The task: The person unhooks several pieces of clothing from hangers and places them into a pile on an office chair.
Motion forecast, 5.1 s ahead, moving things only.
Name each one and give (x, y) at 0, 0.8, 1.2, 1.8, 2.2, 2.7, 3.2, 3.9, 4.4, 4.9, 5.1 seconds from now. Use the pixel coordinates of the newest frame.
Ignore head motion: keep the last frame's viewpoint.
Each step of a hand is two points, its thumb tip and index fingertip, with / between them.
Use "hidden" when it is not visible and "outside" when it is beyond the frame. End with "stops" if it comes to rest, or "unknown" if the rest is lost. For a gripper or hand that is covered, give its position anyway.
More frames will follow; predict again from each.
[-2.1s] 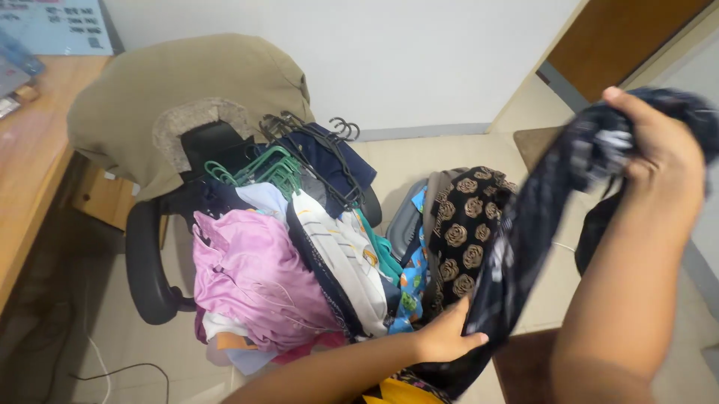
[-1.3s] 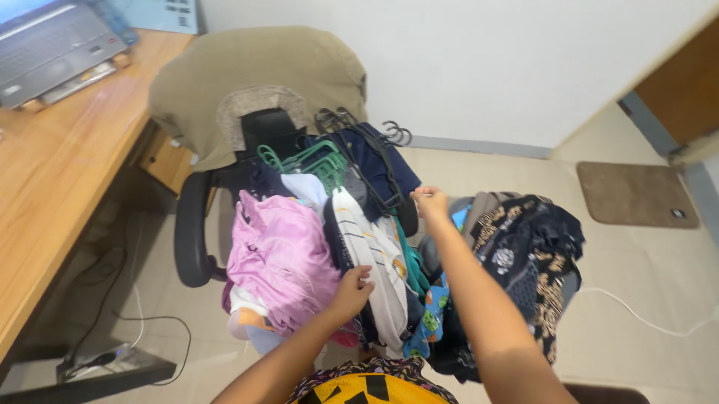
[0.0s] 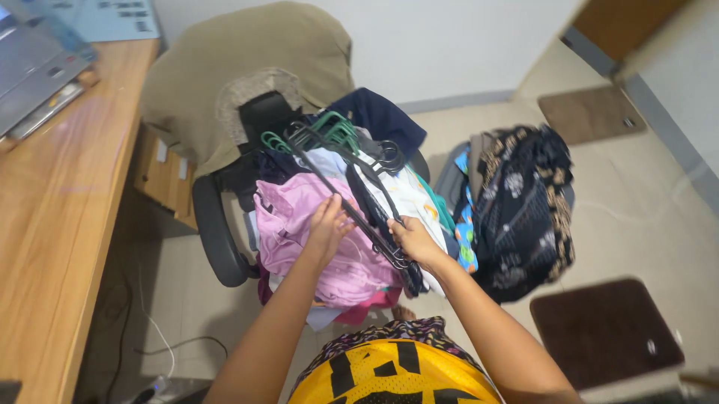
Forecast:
bunch of black hangers: (357, 202) (453, 256) (568, 331) outside outside outside outside outside outside outside outside
left hand: (335, 200)/(341, 197) (429, 221)/(431, 238) (534, 291)/(537, 293) outside outside outside outside outside outside outside outside
right hand: (389, 222)/(393, 234) (458, 298)/(461, 294) (556, 355)/(557, 367) outside outside outside outside outside outside outside outside

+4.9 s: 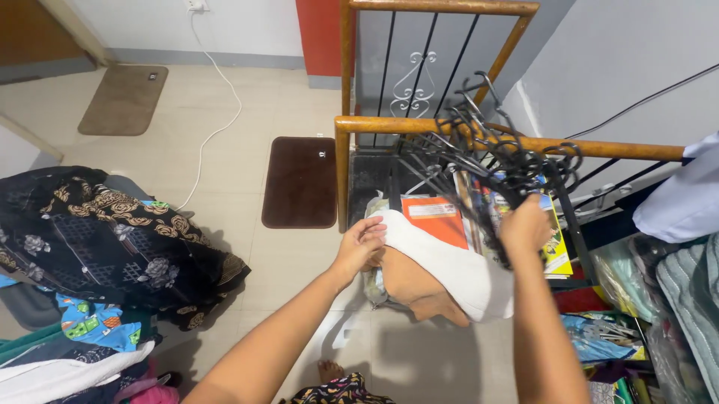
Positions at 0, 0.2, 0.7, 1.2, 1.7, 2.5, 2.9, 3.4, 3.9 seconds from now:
bunch of black hangers: (489, 174) (379, 199) (216, 276) (132, 372) outside outside outside outside outside
left hand: (381, 240)/(381, 219) (365, 220)/(356, 201) (215, 251)/(182, 244) (140, 360)/(133, 354) outside outside outside outside outside
right hand: (511, 213)/(526, 204) (422, 225)/(430, 207) (253, 291)/(254, 251) (184, 387)/(178, 352) outside outside outside outside outside

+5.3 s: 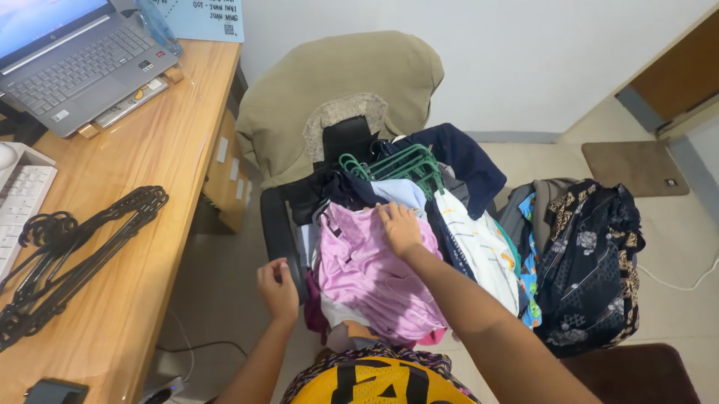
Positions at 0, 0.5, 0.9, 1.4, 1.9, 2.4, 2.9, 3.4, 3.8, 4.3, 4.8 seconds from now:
pink button-up shirt: (376, 272) (381, 272) (393, 272) (413, 283) (408, 284) (407, 326) (414, 344) (417, 310) (462, 310) (509, 278) (715, 294)
black plastic hanger: hidden hidden (351, 223) (384, 216) (392, 212) (410, 248) (412, 256) (443, 210) (362, 226) (407, 160) (373, 206)
left hand: (282, 265)/(283, 262) (333, 270)/(332, 265) (335, 265)/(332, 258) (369, 240)/(356, 232) (380, 255)/(370, 247) (379, 293)/(367, 283) (376, 294)/(366, 292) (333, 268)/(327, 265) (400, 235)/(438, 240) (456, 163)/(501, 161) (388, 196)/(421, 189)
right hand: (388, 234)/(380, 208) (365, 231)/(359, 219) (386, 225)/(391, 214) (433, 216)/(455, 209) (387, 264)/(384, 243) (455, 234)/(470, 222) (458, 271)/(465, 264) (516, 229)/(518, 239) (475, 239)/(464, 239) (486, 294)/(469, 257) outside

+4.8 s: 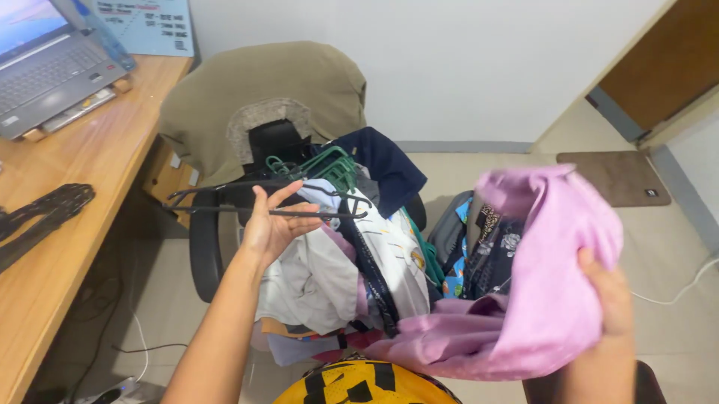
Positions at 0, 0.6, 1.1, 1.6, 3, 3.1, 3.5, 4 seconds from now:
pink button-up shirt: (539, 281) (516, 271) (512, 261) stops
black plastic hanger: (270, 200) (289, 211) (278, 228) (297, 238) (375, 159) stops
left hand: (255, 185)/(300, 182) (281, 196)/(321, 194) (272, 214)/(311, 211) (290, 222)/(329, 223) (277, 263)/(294, 268) (277, 266)/(293, 270) (264, 268)/(279, 269) (252, 284)/(263, 281)
right hand: (586, 253)/(568, 229) (554, 190)/(571, 183) (484, 279)/(500, 276) (472, 257)/(482, 259) (348, 204)/(355, 191) (318, 220)/(322, 205) (299, 221)/(296, 213) (305, 227)/(296, 221)

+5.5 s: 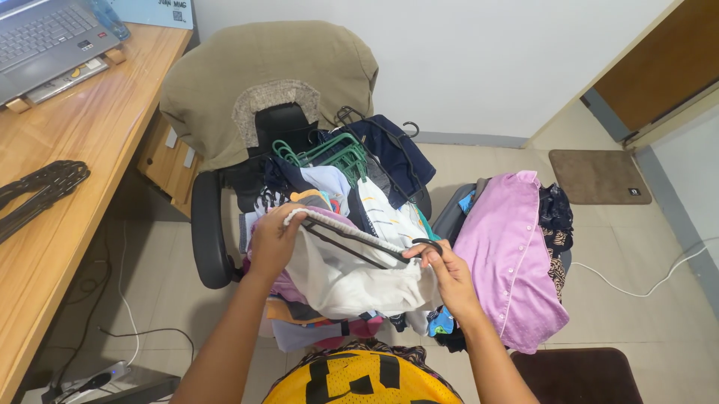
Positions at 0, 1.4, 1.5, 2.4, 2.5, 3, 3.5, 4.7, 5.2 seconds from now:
white shorts: (359, 275) (406, 276) (416, 282) (534, 253) stops
black plastic hanger: (365, 241) (432, 242) (437, 240) (393, 226) (395, 227) (394, 163) (391, 154) (386, 158) (386, 158)
pink shorts: (315, 204) (315, 204) (315, 204) (315, 204) (315, 204) (315, 204) (315, 204) (307, 269) (278, 270)
black plastic hanger: hidden (285, 230) (285, 230) (285, 230) (285, 230) (285, 230) (285, 230) (274, 233) (256, 231)
left hand: (305, 213)/(304, 210) (405, 195)/(435, 188) (411, 193)/(443, 188) (359, 186)/(379, 171) (352, 186)/(371, 171) (316, 214)/(344, 209) (296, 231)/(323, 228) (266, 279)/(278, 275) (249, 270)/(224, 256)
right hand: (429, 252)/(420, 266) (429, 308)/(428, 274) (443, 301)/(439, 278) (467, 250)/(438, 246) (438, 251)/(416, 248) (417, 175)/(415, 180) (399, 185)/(409, 168) (300, 257)/(303, 249) (331, 252)/(331, 251)

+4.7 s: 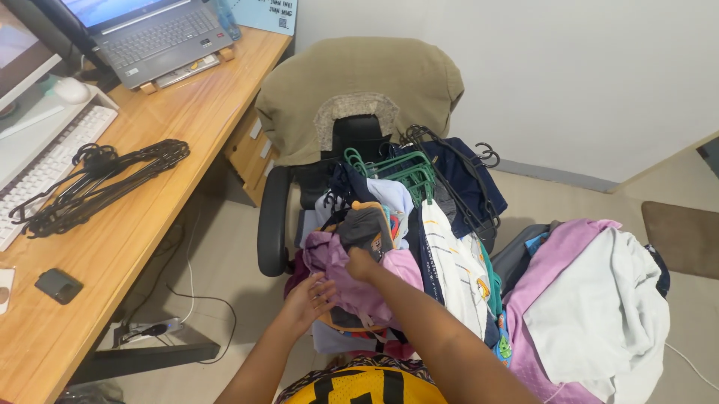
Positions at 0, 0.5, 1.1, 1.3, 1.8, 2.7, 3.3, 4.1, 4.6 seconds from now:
pink shorts: (359, 278) (348, 281) (439, 286) (451, 287) (527, 331) (604, 296) (533, 282) (561, 274) (699, 203)
black plastic hanger: (326, 233) (315, 231) (372, 247) (372, 208) (363, 207) (399, 224) (412, 225) (428, 226) (449, 224)
left hand: (313, 277)/(324, 274) (299, 265)/(279, 247) (329, 219)/(336, 206) (369, 268)/(378, 221) (326, 193)/(341, 165) (363, 208)/(374, 186) (377, 210)/(387, 191) (392, 209)/(401, 192) (412, 206)/(422, 189)
right hand: (346, 260)/(349, 253) (381, 264)/(380, 263) (495, 279)/(492, 270) (483, 272)/(482, 267) (597, 319)/(599, 333) (654, 229)/(650, 231) (510, 311)/(518, 301) (569, 263)/(584, 253) (679, 227)/(711, 213)

